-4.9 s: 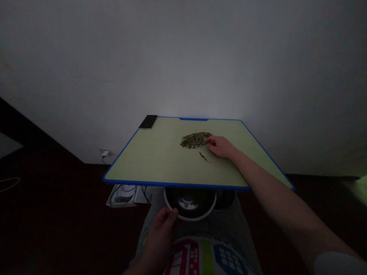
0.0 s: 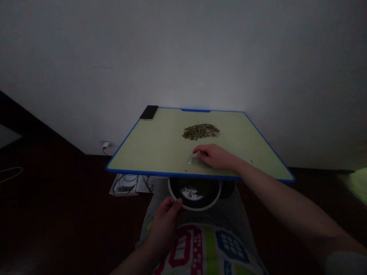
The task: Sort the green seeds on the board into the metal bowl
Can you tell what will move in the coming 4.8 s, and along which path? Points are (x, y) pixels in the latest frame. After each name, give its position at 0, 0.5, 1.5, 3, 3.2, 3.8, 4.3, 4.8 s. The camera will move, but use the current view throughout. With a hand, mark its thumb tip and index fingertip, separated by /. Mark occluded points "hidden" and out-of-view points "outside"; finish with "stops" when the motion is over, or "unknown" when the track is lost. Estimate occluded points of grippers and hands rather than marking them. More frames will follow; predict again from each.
metal bowl: (194, 191) (194, 191) (194, 191) (196, 205) (196, 206) (195, 203) (198, 205) (198, 204)
clear plastic protractor: (195, 159) (188, 165) (188, 173) (211, 191) (209, 196) (224, 192) (221, 206) (212, 203)
left hand: (185, 198)/(181, 204) (184, 198)/(181, 205) (185, 197)/(180, 205) (185, 217)/(181, 221) (188, 218)/(182, 223) stops
right hand: (197, 156)/(192, 155) (189, 162)/(183, 160) (189, 169)/(183, 169) (217, 196)/(222, 203) (219, 203)/(219, 208) (236, 203)/(232, 209) (231, 214)/(224, 215) (217, 214)/(212, 212)

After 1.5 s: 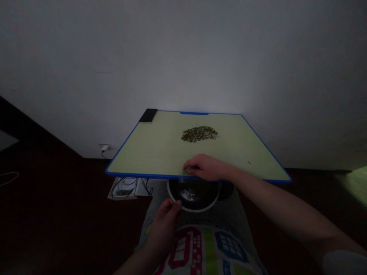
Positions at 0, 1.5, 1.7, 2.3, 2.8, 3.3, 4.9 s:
metal bowl: (193, 192) (195, 207) (195, 207) (194, 205) (197, 206) (197, 206) (201, 207)
clear plastic protractor: (188, 175) (210, 193) (208, 198) (223, 194) (220, 207) (211, 205) (214, 211)
left hand: (184, 199)/(179, 207) (185, 219)/(180, 223) (187, 219)/(182, 225) (187, 216)/(179, 227) (188, 218)/(181, 228) (186, 218)/(182, 227) (190, 219)/(184, 230)
right hand: (188, 171)/(182, 171) (216, 197)/(221, 204) (218, 205)/(218, 209) (235, 204)/(231, 210) (230, 216)/(223, 217) (217, 216)/(212, 214) (222, 217)/(217, 216)

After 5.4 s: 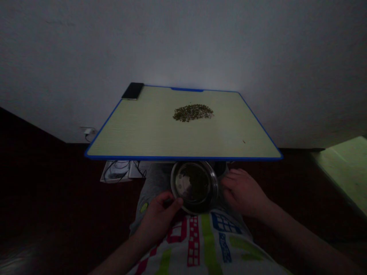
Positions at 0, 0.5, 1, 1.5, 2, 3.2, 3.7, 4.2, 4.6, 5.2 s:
metal bowl: (194, 185) (194, 185) (193, 185) (193, 185) (193, 185) (190, 186) (187, 182) (187, 181) (186, 180) (183, 180)
clear plastic protractor: (214, 182) (202, 182) (199, 181) (201, 181) (203, 181) (225, 168) (239, 135) (220, 114) (222, 112) (218, 113)
right hand: (220, 186)/(224, 192) (210, 181)/(211, 184) (208, 183)/(208, 184) (211, 182)/(209, 183) (212, 179)/(209, 184) (233, 165)/(229, 176) (253, 142)/(266, 155) (222, 101)/(217, 123) (229, 96)/(231, 115) (220, 117)/(221, 115)

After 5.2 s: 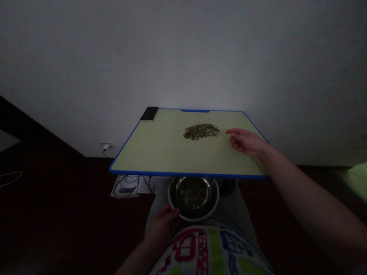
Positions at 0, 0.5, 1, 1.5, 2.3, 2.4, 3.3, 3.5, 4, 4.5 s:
clear plastic protractor: (224, 132) (218, 118) (215, 124) (206, 139) (209, 137) (209, 137) (210, 136) (210, 136) (208, 137) (207, 137)
right hand: (226, 135)/(227, 133) (218, 124)/(225, 121) (212, 130)/(217, 131) (209, 144)/(208, 147) (212, 142)/(211, 144) (212, 141)/(211, 144) (214, 141)/(212, 143) (214, 141)/(212, 142) (212, 141)/(210, 142) (211, 141)/(209, 142)

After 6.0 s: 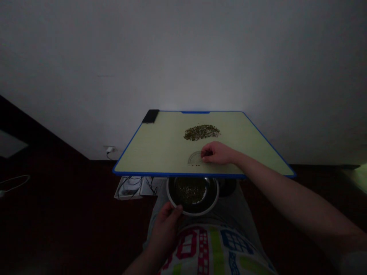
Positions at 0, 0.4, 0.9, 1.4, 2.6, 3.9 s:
clear plastic protractor: (197, 159) (197, 167) (203, 156) (204, 144) (200, 140) (203, 140)
right hand: (204, 160)/(202, 161) (205, 169)/(198, 167) (210, 156)/(208, 158) (209, 149)/(205, 145) (205, 143)/(202, 139) (209, 142)/(204, 138)

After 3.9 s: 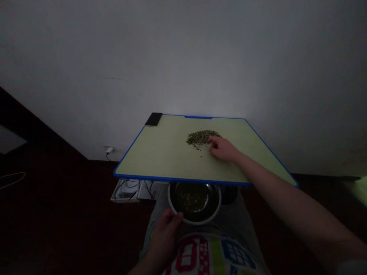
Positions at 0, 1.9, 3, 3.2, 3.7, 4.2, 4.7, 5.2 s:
clear plastic protractor: (205, 146) (204, 146) (198, 157) (198, 161) (199, 172) (205, 176) (217, 147) (214, 145)
few green seeds: (199, 150) (199, 150) (199, 163) (200, 167) (199, 180) hidden hidden hidden
right hand: (211, 148)/(206, 144) (209, 148)/(205, 144) (203, 157)/(196, 154) (204, 162)/(197, 157) (205, 173)/(197, 168) (212, 176)/(205, 172) (223, 150)/(219, 145) (218, 147)/(215, 141)

